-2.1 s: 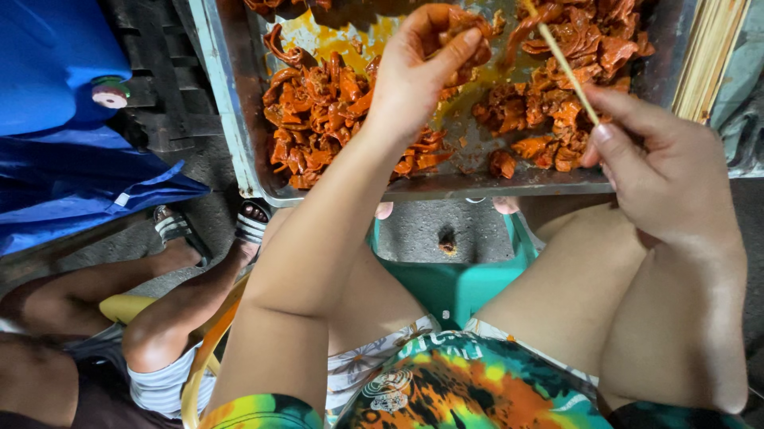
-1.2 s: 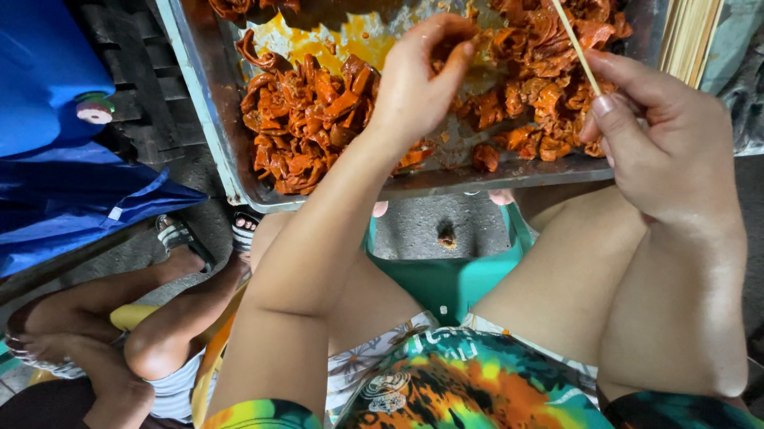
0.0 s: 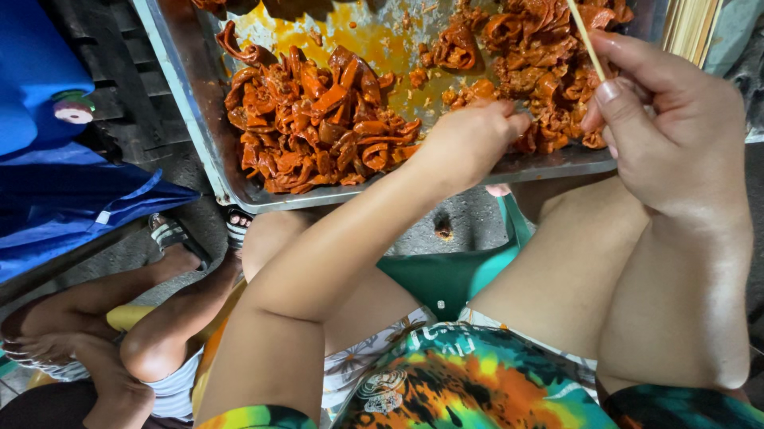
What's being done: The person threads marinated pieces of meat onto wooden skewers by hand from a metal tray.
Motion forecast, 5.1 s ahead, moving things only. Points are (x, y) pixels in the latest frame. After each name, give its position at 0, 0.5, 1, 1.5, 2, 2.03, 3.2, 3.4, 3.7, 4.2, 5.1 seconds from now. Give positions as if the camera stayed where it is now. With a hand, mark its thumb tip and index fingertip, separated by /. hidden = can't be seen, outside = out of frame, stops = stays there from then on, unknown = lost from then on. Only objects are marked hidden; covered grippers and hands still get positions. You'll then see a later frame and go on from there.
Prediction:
wooden skewer: (585, 36) (589, 37) (596, 29) (569, 26) (538, 48) (532, 57) (521, 66) (514, 67) (509, 71) (511, 72) (511, 46)
folded marinated meat piece: hidden hidden (516, 107) (464, 29) (457, 30) (456, 31) (470, 28) (466, 27) (464, 26) (485, 37) (480, 20)
left hand: (497, 146)/(518, 125) (512, 133)/(525, 101) (523, 125)/(526, 109) (455, 31)/(469, 11) (424, 6)/outside (423, 6)/outside (456, 45)/outside (433, 28)/outside (432, 19)/(425, 7) (467, 38)/(475, 20) (432, 25)/outside
right hand: (602, 88)/(599, 45) (605, 85)/(603, 41) (616, 87)/(610, 41) (615, 101)/(605, 57) (594, 120)/(579, 80) (591, 122)/(575, 84) (571, 123)/(557, 86) (567, 125)/(553, 88) (565, 128)/(548, 92) (567, 125)/(549, 91) (559, 114)/(553, 74)

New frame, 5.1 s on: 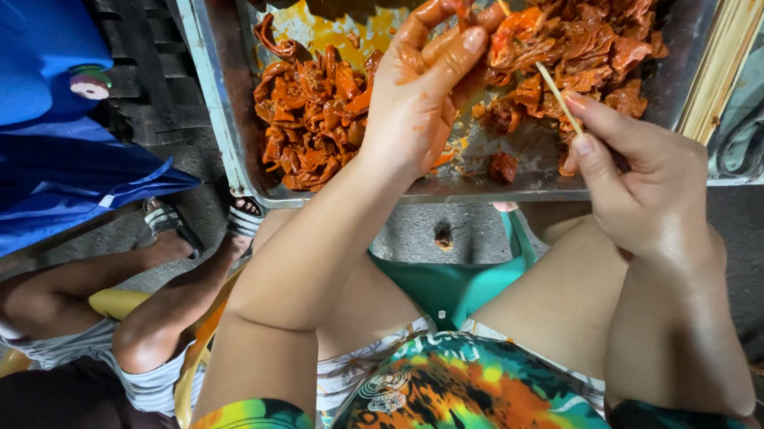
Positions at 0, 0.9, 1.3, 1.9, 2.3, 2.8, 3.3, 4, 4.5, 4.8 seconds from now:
wooden skewer: (541, 69) (524, 92) (526, 91) (499, 70) (491, 59) (526, 33) (512, 29) stops
folded marinated meat piece: (516, 40) (499, 64) (499, 58) (482, 34) (474, 24) (525, 35) (513, 35) stops
left hand: (469, 39)/(461, 12) (458, 38)/(470, 28) (463, 59)/(489, 19) (466, 13)/(487, 2) (455, 8)/(496, 19) (377, 90)/(368, 47) (355, 82)/(355, 40) (321, 94)/(316, 67) (323, 80)/(321, 63) (323, 48)/(321, 39)
right hand: (579, 140)/(578, 100) (575, 155)/(565, 119) (567, 147)/(558, 109) (539, 140)/(526, 98) (533, 124)/(523, 129) (551, 94)/(543, 107) (543, 91)/(535, 104) (544, 86)/(536, 91) (548, 89)/(537, 95) (550, 94)/(540, 97)

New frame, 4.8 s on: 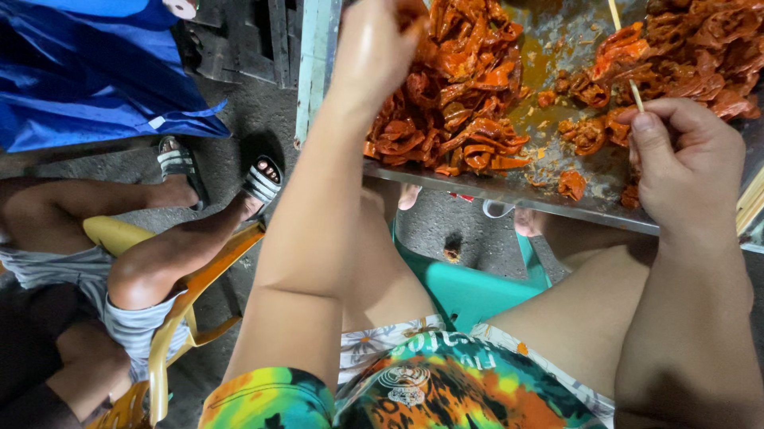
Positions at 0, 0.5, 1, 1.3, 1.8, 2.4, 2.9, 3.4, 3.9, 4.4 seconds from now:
wooden skewer: (624, 52) (621, 55) (624, 54) (620, 52) (550, 69) (542, 77) (550, 79) (669, 68) (743, 75) (723, 79)
folded marinated meat piece: (622, 54) (616, 56) (621, 54) (616, 54) (570, 92) (562, 97) (569, 101) (681, 103) (750, 107) (732, 122)
marinated meat strip: hidden hidden hidden (403, 24) (474, 12) (485, 12) (490, 14) (673, 78) (747, 81) (729, 97)
wide marinated meat piece: hidden hidden hidden hidden hidden hidden hidden hidden (597, 123) (584, 67)
left hand: (418, 21)/(417, 13) (386, 67)/(394, 47) (407, 75)/(399, 49) (413, 48)/(411, 28) (463, 29)/(470, 4) (486, 26)/outside (494, 29)/outside (562, 85)/(565, 42) (588, 133)/(587, 117) (569, 61)/(568, 40)
right hand: (638, 119)/(626, 120) (636, 118)/(625, 120) (636, 111)/(624, 118) (634, 114)/(623, 121) (598, 143)/(593, 126) (592, 144)/(590, 128) (599, 147)/(598, 130) (697, 155)/(688, 141) (756, 165)/(743, 148) (748, 172)/(739, 155)

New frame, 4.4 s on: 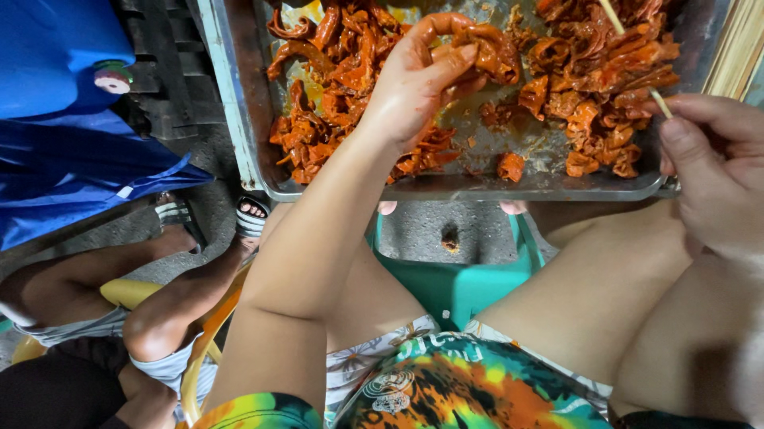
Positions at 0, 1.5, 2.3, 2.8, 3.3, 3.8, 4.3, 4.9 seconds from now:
wooden skewer: (621, 33) (545, 75) (533, 82) (528, 78) (521, 79) (519, 80) (533, 66) (526, 69)
folded marinated meat piece: (642, 74) (571, 104) (558, 107) (551, 104) (544, 106) (541, 107) (556, 96) (549, 97)
marinated meat strip: (632, 50) (561, 88) (546, 94) (539, 89) (532, 91) (529, 91) (542, 79) (537, 81)
wide marinated meat piece: (489, 52) (466, 24) (474, 28) (480, 21) (471, 23) (480, 30) (494, 19) (476, 24)
left hand: (471, 51)/(468, 30) (437, 10)/outside (452, 21)/(458, 6) (464, 35)/(464, 5) (441, 11)/(449, 3) (467, 21)/(476, 20) (452, 31)/(457, 9) (423, 12)/(421, 6)
right hand: (669, 121)/(659, 105) (617, 144)/(610, 127) (597, 150)/(591, 135) (588, 145)/(585, 127) (583, 150)/(578, 131) (579, 151)/(575, 133) (584, 142)/(581, 131) (579, 142)/(579, 130)

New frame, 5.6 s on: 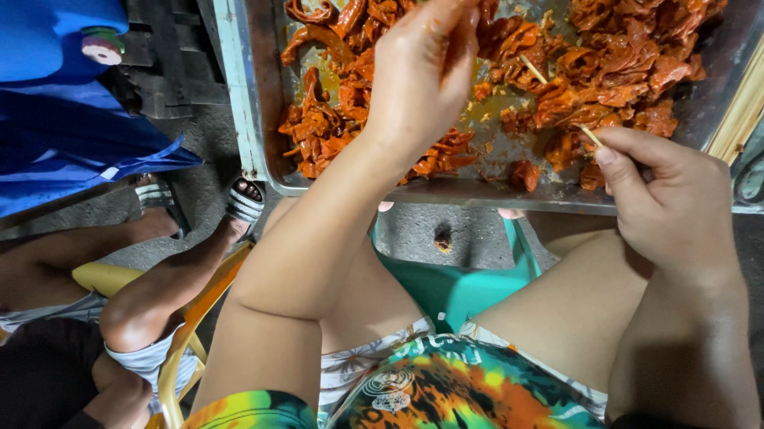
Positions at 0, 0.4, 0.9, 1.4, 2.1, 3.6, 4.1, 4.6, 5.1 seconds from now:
wooden skewer: (543, 81) (544, 79) (546, 64) (539, 57) (569, 35) (510, 69) (514, 65) (528, 63) (677, 38)
folded marinated meat piece: (566, 107) (567, 108) (570, 99) (563, 90) (590, 68) (536, 96) (541, 93) (549, 90) (682, 62)
wide marinated meat piece: (509, 40) (519, 50) (541, 60) (532, 52) (563, 27) (507, 64) (513, 61) (525, 60) (672, 33)
marinated meat strip: hidden hidden hidden hidden (333, 35) (434, 27) (446, 28) (476, 12) hidden
left hand: (467, 36)/(480, 1) (484, 64)/(542, 11) (547, 70)/(537, 4) (545, 66)/(545, 24) (333, 54)/(333, 37) (427, 18)/(429, 21) (432, 25)/(438, 5) (459, 51)/(473, 10) (512, 92)/(546, 55)
right hand: (603, 154)/(602, 135) (596, 149)/(592, 134) (597, 146)/(583, 133) (589, 136)/(580, 127) (612, 110)/(614, 97) (574, 130)/(566, 118) (579, 128)/(574, 116) (586, 130)/(578, 120) (695, 112)/(692, 95)

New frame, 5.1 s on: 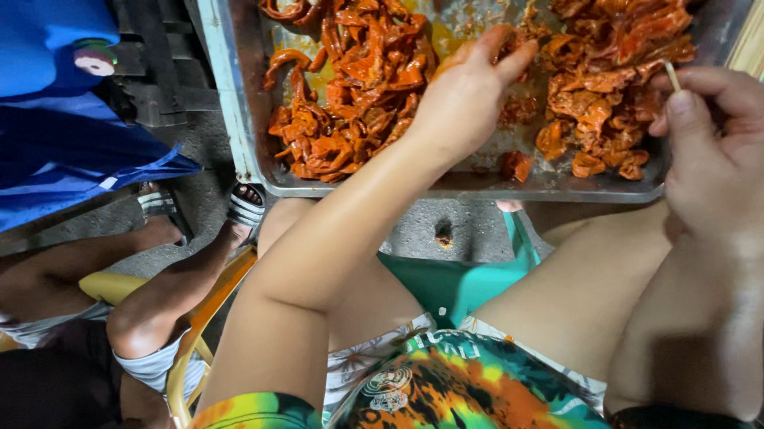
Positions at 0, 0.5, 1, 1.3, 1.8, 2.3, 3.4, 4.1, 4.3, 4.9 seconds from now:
wooden skewer: (654, 21) (634, 28) (624, 34) (630, 31) (630, 36) (634, 41) (584, 52) (556, 53) (555, 45) (554, 41)
folded marinated meat piece: (660, 45) (646, 45) hidden hidden hidden hidden (605, 77) (583, 80) (582, 79) (577, 73)
wide marinated meat piece: (648, 17) hidden hidden hidden hidden hidden (578, 44) (554, 51) (553, 47) (554, 44)
small marinated meat piece: hidden hidden hidden hidden (530, 79) (560, 115) (508, 4) (507, 5) (519, 6) (531, 13)
left hand: (495, 85)/(526, 46) (524, 120)/(521, 98) (513, 144)/(532, 113) (543, 133)/(572, 113) (521, 75)/(547, 51) (542, 146)/(572, 118) outside outside (502, 9)/outside (517, 13)/outside
right hand: (677, 94)/(673, 77) (668, 89)/(659, 77) (658, 88)/(646, 81) (665, 88)/(653, 80) (663, 90)/(649, 82) (660, 90)/(649, 82) (646, 112)/(640, 99) (621, 119)/(610, 110) (620, 117)/(609, 107) (616, 112)/(605, 101)

